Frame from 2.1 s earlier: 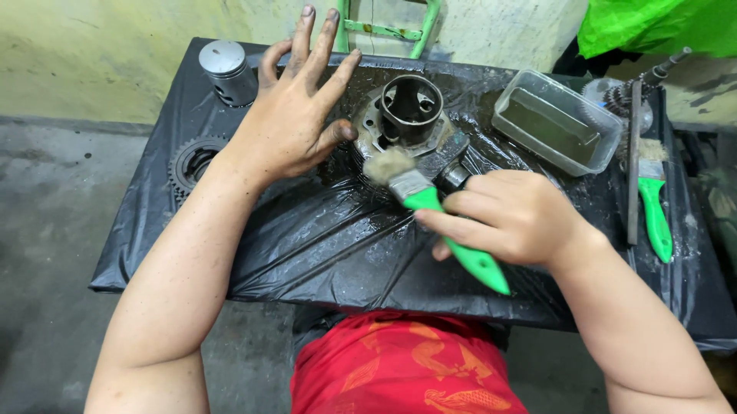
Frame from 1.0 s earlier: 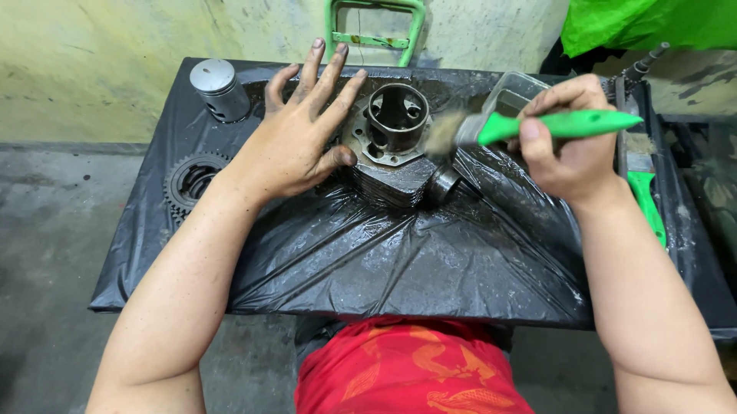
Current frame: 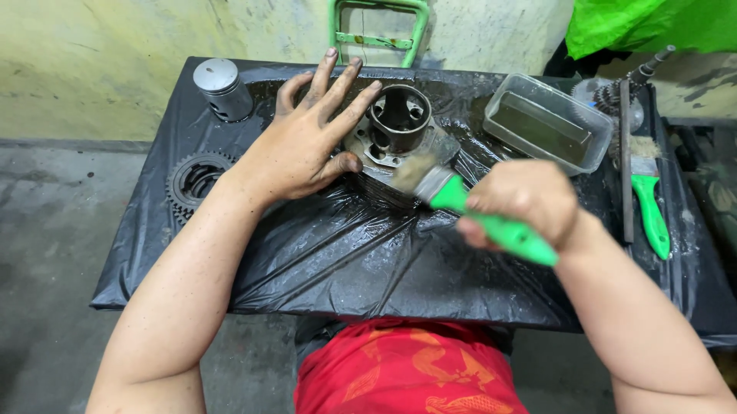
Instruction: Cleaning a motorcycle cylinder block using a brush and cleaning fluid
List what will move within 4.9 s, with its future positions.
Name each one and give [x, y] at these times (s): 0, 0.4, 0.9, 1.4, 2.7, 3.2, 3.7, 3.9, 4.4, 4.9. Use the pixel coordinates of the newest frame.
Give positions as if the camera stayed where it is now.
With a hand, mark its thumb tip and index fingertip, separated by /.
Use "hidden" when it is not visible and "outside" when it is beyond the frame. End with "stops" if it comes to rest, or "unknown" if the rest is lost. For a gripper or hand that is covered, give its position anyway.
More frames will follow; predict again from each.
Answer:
green-handled paintbrush: [463, 204] [474, 195] [471, 198] [446, 218] [480, 177] [486, 180] [445, 233] [486, 184] [470, 205] [452, 216]
right hand: [455, 227]/[467, 203] [476, 204]/[489, 191] [469, 202]/[486, 193] [441, 237]/[455, 220] [470, 175]/[483, 176] [484, 180]/[495, 180] [438, 255]/[452, 240] [488, 184]/[498, 187] [462, 214]/[483, 211] [443, 241]/[460, 222]

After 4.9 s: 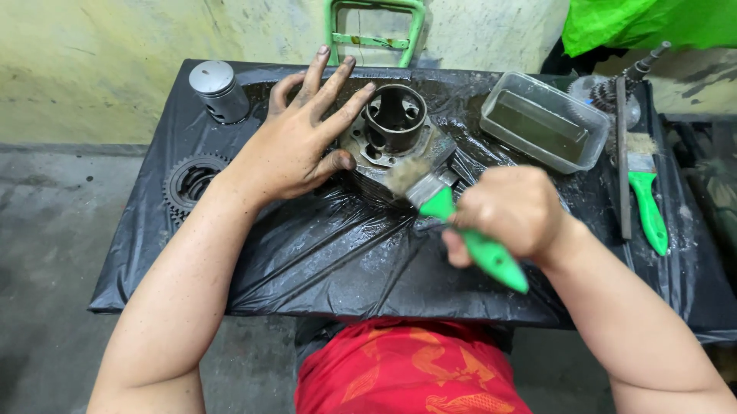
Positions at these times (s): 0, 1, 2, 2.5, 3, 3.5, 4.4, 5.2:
green-handled paintbrush: [449, 215] [458, 215] [487, 172] [486, 168] [485, 175] [488, 182] [465, 237] [517, 166]
left hand: [359, 159]/[370, 89] [359, 161]/[370, 88] [359, 158]/[372, 89] [360, 159]/[372, 90] [357, 161]/[371, 89] [361, 201]/[369, 89] [349, 207]/[367, 89] [350, 207]/[368, 88]
right hand: [440, 240]/[457, 221] [446, 236]/[465, 218] [486, 172]/[495, 173] [486, 168]/[500, 170] [486, 174]/[498, 179] [489, 180]/[500, 183] [451, 253]/[488, 251] [523, 156]/[554, 142]

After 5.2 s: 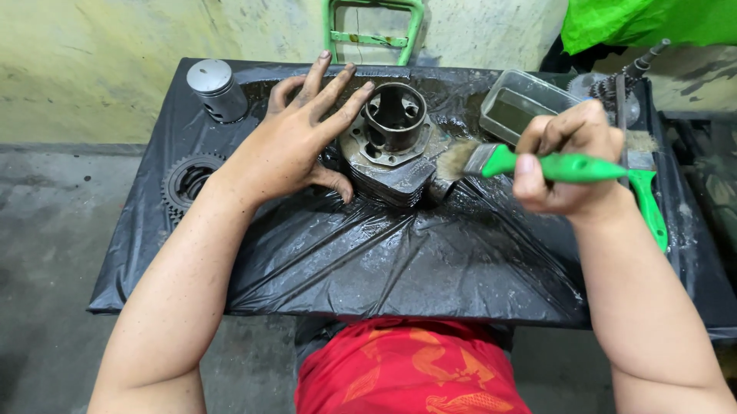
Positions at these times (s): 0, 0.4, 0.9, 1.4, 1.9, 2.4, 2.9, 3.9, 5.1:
green-handled paintbrush: [518, 164] [516, 155] [516, 148] [498, 139] [492, 158] [496, 136] [484, 155] [458, 206] [406, 212]
left hand: [350, 206]/[368, 87] [350, 206]/[368, 86] [351, 206]/[369, 87] [351, 205]/[369, 87] [350, 203]/[369, 84] [350, 205]/[369, 86] [350, 205]/[369, 87] [351, 205]/[368, 87] [333, 192]/[368, 88]
right hand: [524, 154]/[555, 140] [527, 144]/[553, 138] [516, 141]/[553, 153] [494, 134]/[531, 121] [490, 154]/[508, 150] [486, 143]/[505, 131] [476, 161]/[490, 160] [456, 227]/[465, 213] [403, 244]/[409, 214]

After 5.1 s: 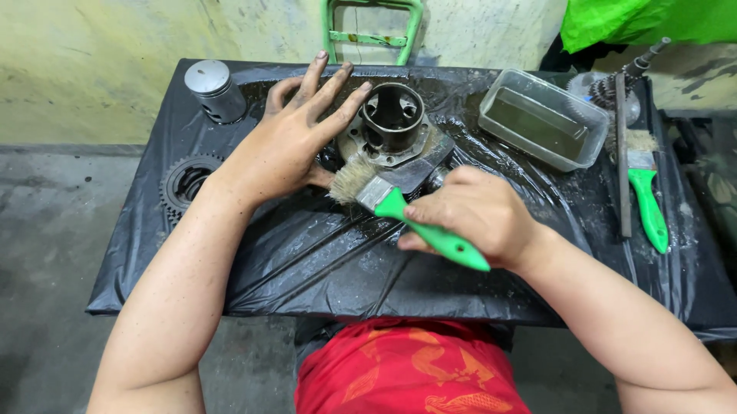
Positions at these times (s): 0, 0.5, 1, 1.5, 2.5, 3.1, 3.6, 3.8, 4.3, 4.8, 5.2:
green-handled paintbrush: [403, 213] [497, 138] [483, 164] [454, 234] [443, 233] [518, 134] [462, 209] [489, 171] [481, 183] [440, 227] [441, 218]
left hand: [331, 193]/[365, 88] [344, 209]/[364, 88] stops
right hand: [401, 244]/[406, 215] [501, 128]/[519, 140] [482, 157]/[495, 167] [452, 255]/[458, 238] [444, 246]/[467, 246] [524, 115]/[528, 120] [458, 211]/[452, 208] [491, 156]/[491, 173] [484, 171]/[483, 189] [430, 248]/[428, 224] [434, 220]/[430, 215]

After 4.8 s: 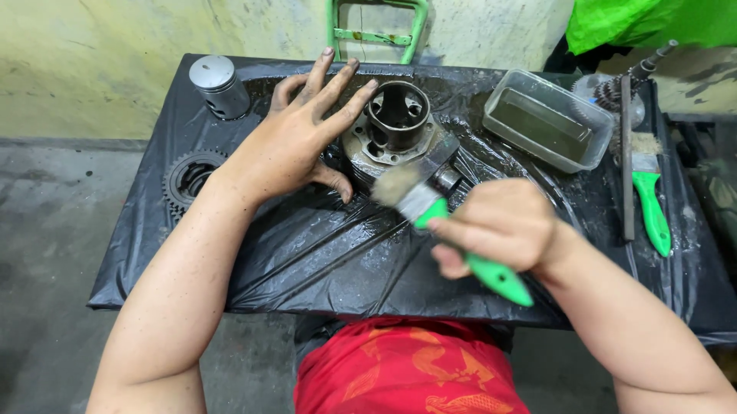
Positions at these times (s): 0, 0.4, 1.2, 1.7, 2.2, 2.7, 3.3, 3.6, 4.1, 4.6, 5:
green-handled paintbrush: [446, 227] [447, 217] [526, 115] [517, 100] [475, 185] [420, 224] [354, 130] [347, 142] [491, 105] [456, 50] [487, 72]
left hand: [351, 205]/[372, 85] [349, 205]/[371, 86] [351, 206]/[372, 86] [351, 206]/[372, 84] [349, 204]/[371, 85] [338, 195]/[359, 73] [332, 190]/[318, 52] [330, 192]/[316, 51] [335, 196]/[321, 53] stops
right hand: [436, 248]/[433, 223] [440, 219]/[435, 214] [529, 89]/[553, 94] [514, 88]/[515, 91] [470, 196]/[463, 183] [417, 248]/[409, 225] [337, 142]/[347, 123] [332, 150]/[339, 139] [486, 107]/[480, 101] [457, 63]/[454, 42] [490, 73]/[483, 64]

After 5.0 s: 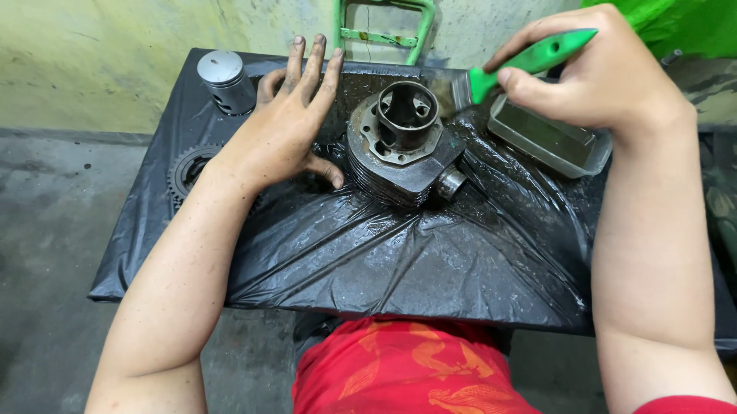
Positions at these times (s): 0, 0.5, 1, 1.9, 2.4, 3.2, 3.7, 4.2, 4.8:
green-handled paintbrush: [501, 75] [495, 134] [401, 129] [435, 33] [503, 68] [520, 91] [466, 150] [433, 155] [501, 122]
left hand: [344, 196]/[337, 53] [342, 194]/[336, 55] [337, 189]/[326, 48] [342, 189]/[315, 42] [342, 190]/[318, 44] [346, 191]/[319, 46] [346, 194]/[325, 49] stops
right hand: [504, 76]/[497, 67] [496, 146]/[487, 131] [393, 138]/[395, 125] [421, 28]/[465, 25] [499, 62]/[505, 66] [519, 97]/[519, 81] [464, 167]/[460, 157] [432, 174]/[428, 152] [506, 134]/[495, 113]

